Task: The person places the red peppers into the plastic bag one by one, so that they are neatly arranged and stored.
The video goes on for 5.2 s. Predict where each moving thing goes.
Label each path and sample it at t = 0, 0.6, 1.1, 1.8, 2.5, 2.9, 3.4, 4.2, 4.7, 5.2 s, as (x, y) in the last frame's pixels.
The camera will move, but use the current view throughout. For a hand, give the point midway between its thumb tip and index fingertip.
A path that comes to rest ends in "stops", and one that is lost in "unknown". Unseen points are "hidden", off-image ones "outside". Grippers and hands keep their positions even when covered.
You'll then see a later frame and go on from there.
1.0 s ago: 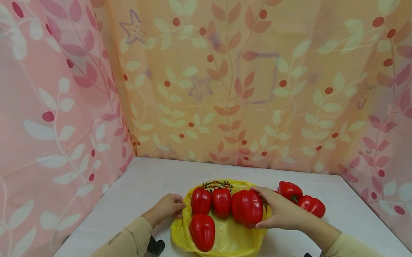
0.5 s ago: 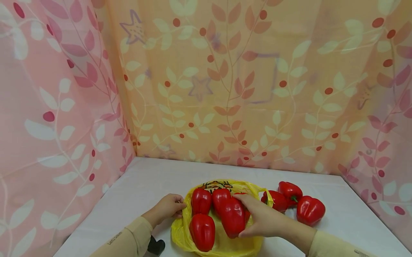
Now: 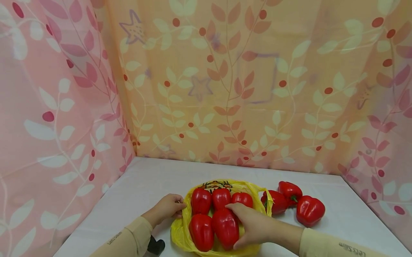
right hand: (228, 229) (228, 233) (226, 234) (225, 233) (231, 222) (238, 210) (263, 197) (311, 198) (315, 204) (313, 208)

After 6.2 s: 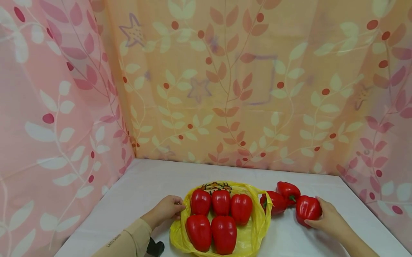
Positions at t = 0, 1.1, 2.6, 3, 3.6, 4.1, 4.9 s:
red bell pepper: (308, 211) (311, 203) (277, 186) (264, 194) (251, 208) (248, 214) (248, 224)
right hand: (311, 211) (314, 204) (281, 188) (268, 196) (255, 208) (249, 215) (249, 224)

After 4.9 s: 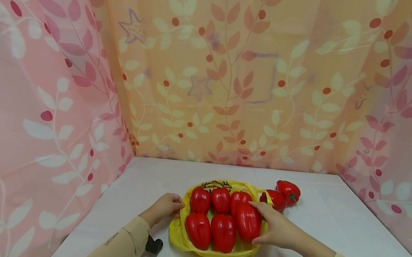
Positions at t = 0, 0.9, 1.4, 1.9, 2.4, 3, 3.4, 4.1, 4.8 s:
red bell pepper: (248, 223) (247, 233) stops
right hand: (249, 223) (247, 234) (244, 236) (244, 235) (246, 230) (256, 215) (266, 204) (273, 199) (273, 201)

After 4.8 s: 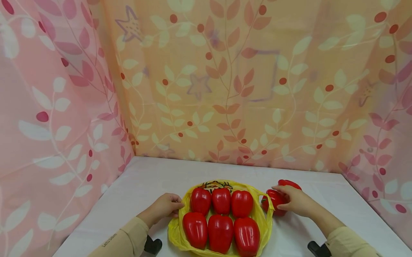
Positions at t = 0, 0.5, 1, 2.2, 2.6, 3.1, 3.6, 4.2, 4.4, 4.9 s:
red bell pepper: (275, 202) (275, 204) (276, 208) (281, 209) (284, 204) (286, 195) (271, 190) (241, 189) (233, 188) (219, 193)
right hand: (274, 201) (276, 205) (279, 208) (284, 211) (287, 206) (289, 196) (274, 191) (243, 190) (235, 190) (220, 195)

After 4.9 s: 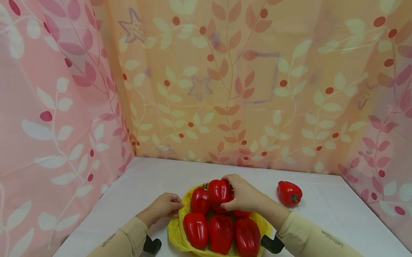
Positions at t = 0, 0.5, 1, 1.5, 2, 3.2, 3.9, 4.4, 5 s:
red bell pepper: (220, 193) (214, 199) (211, 200) stops
right hand: (221, 195) (215, 199) (212, 200) (211, 200) (211, 198) (255, 180) (280, 183) (289, 189) (291, 193)

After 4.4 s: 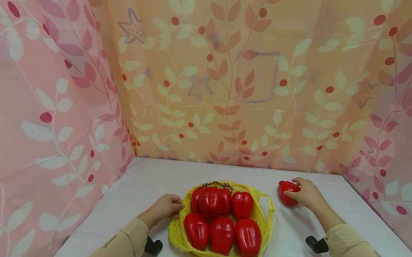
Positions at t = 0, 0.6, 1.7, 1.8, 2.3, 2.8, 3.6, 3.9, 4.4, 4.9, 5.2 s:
red bell pepper: (288, 193) (289, 193) (288, 195) (289, 195) (288, 197) (291, 204) (295, 205) (292, 205) stops
right hand: (289, 189) (292, 193) (293, 195) (292, 195) (293, 197) (295, 203) (300, 203) (302, 204) (304, 205) (305, 199) (302, 200)

